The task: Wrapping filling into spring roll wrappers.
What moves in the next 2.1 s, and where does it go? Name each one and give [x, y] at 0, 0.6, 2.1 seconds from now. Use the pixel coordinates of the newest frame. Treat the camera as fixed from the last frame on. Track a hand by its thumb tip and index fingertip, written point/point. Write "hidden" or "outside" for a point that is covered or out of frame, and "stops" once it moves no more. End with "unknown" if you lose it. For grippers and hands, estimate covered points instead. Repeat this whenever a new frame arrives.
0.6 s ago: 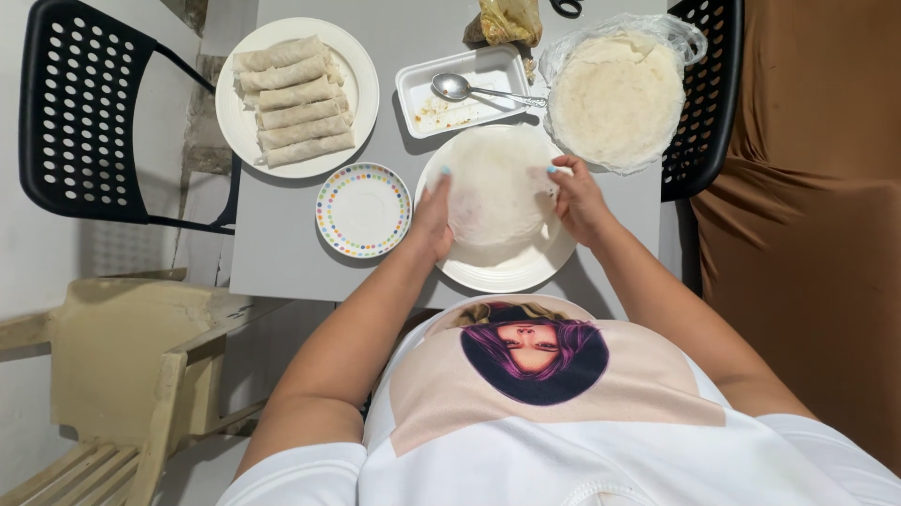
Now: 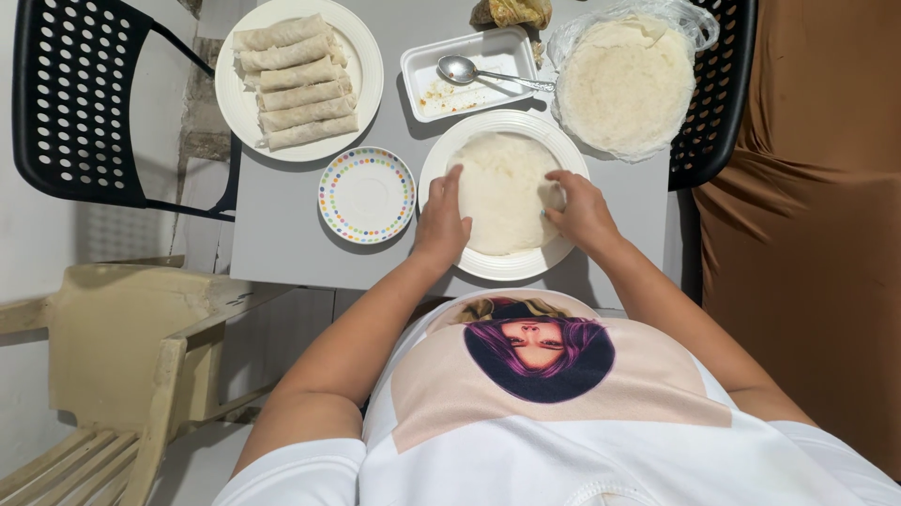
clear plastic bag of filling: [515, 11] [515, 11] [490, 105]
left hand: [467, 223]/[455, 168] [475, 182]/[474, 161] [497, 142]/[497, 136]
right hand: [547, 214]/[551, 174] [548, 51]/[558, 19] [523, 175]/[512, 87]

